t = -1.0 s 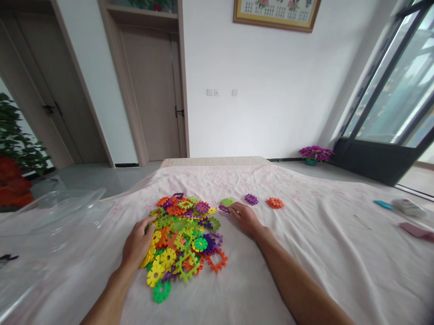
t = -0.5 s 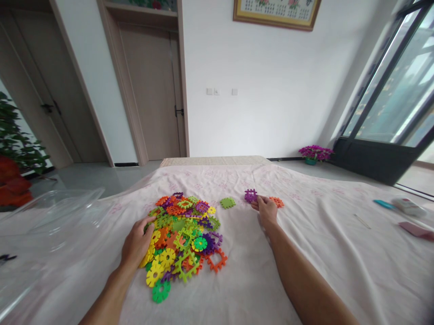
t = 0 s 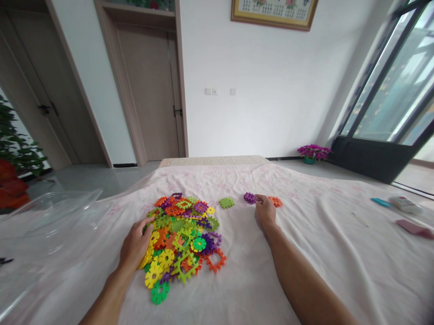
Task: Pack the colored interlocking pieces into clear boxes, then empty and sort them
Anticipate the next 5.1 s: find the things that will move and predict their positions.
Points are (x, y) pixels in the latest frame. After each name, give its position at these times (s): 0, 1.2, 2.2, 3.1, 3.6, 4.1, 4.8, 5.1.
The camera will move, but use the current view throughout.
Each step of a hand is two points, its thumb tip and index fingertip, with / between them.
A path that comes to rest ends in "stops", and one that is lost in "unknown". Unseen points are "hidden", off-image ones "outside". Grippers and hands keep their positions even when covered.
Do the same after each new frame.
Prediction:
lime green interlocking piece: (212, 223) (213, 221) (221, 207) (224, 209) (233, 203) (226, 201) stops
yellow flower disc: (210, 210) (210, 210) (214, 202) stops
right hand: (260, 204)/(257, 196) (215, 228)/(215, 221) (226, 209)/(222, 210) (232, 211)/(226, 213) (241, 204)/(235, 202) (233, 209)/(229, 199) (217, 216)/(219, 215) (215, 221)/(215, 213)

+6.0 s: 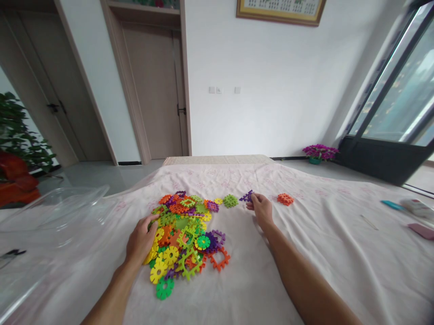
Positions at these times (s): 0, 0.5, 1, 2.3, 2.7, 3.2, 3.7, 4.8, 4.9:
purple flower disc: (212, 207) (212, 207) (212, 207) (252, 194) stops
yellow flower disc: (218, 201) (218, 201) (218, 201) (218, 201) (218, 201) (218, 201) (218, 211) (262, 209) (261, 209)
right hand: (251, 194)/(250, 195) (258, 197)/(262, 193) (223, 214)/(219, 201) (253, 199)/(251, 191) (247, 204)/(245, 198) (218, 213)/(215, 200) (218, 214)/(215, 209) (268, 206)/(266, 207) (268, 207)/(264, 206)

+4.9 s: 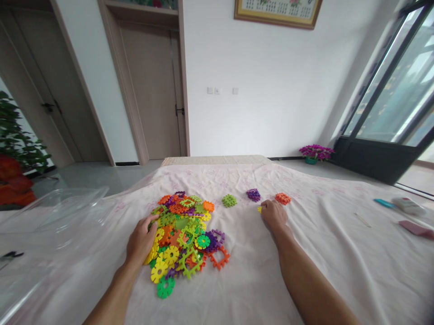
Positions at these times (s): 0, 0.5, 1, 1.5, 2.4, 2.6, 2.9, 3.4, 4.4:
orange interlocking piece: (208, 207) (208, 207) (208, 208) (224, 196) (276, 196) stops
purple square frame piece: (217, 237) (217, 237) (217, 237) (217, 237) (217, 237) (217, 237) (217, 237) (215, 225) (250, 193)
right hand: (266, 207)/(262, 206) (230, 212)/(224, 206) (211, 217)/(208, 211) (231, 200)/(228, 200) (279, 200)/(284, 197) (262, 196)/(262, 193) (226, 223)/(229, 226) (221, 224)/(223, 225) (254, 198)/(254, 194)

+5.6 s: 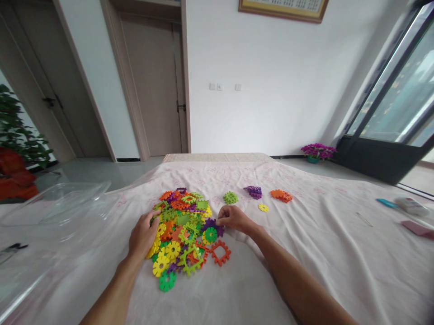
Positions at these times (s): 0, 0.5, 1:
dark purple solid square piece: (216, 227) (216, 214) (215, 216)
right hand: (217, 224)/(220, 222) (229, 216)/(221, 213) (219, 221)/(220, 217)

